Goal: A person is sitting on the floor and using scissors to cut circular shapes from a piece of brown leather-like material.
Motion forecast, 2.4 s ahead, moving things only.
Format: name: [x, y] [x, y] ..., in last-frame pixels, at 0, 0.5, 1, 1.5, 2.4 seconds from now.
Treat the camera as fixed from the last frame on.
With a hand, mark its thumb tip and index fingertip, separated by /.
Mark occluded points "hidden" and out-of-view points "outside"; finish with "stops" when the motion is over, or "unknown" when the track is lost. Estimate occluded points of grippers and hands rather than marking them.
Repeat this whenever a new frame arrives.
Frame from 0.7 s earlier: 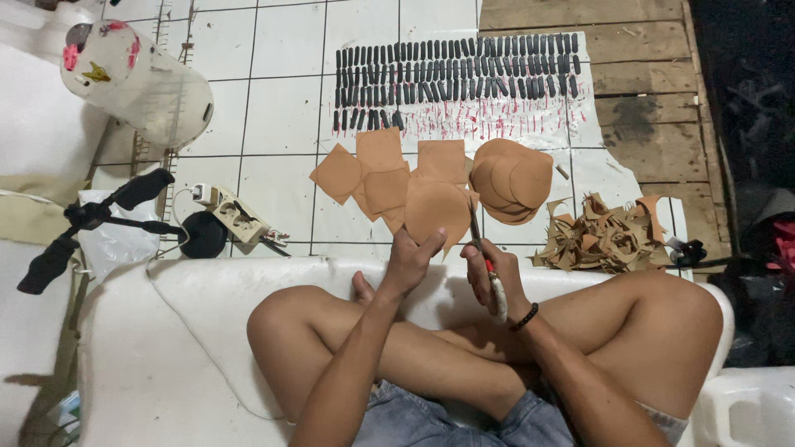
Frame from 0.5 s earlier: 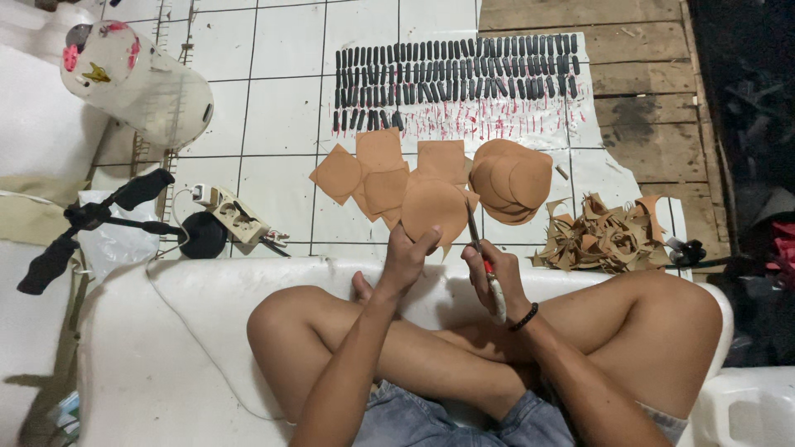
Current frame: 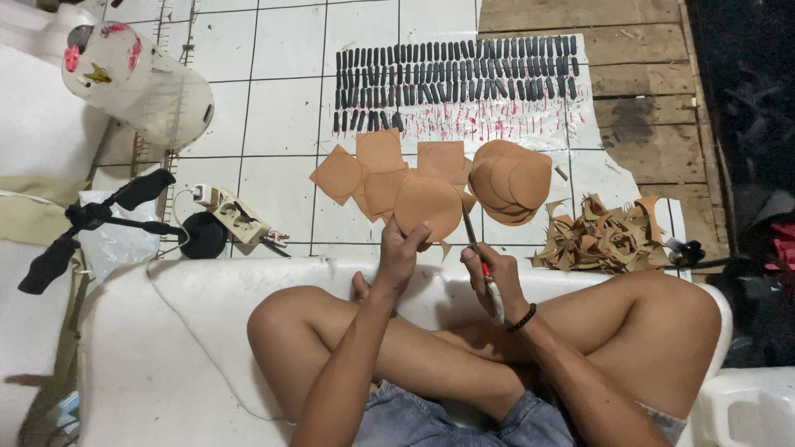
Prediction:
left hand: [429, 221]/[421, 219] [451, 225]/[447, 225] [447, 222]/[441, 229] [453, 228]/[445, 230] [439, 227]/[430, 225]

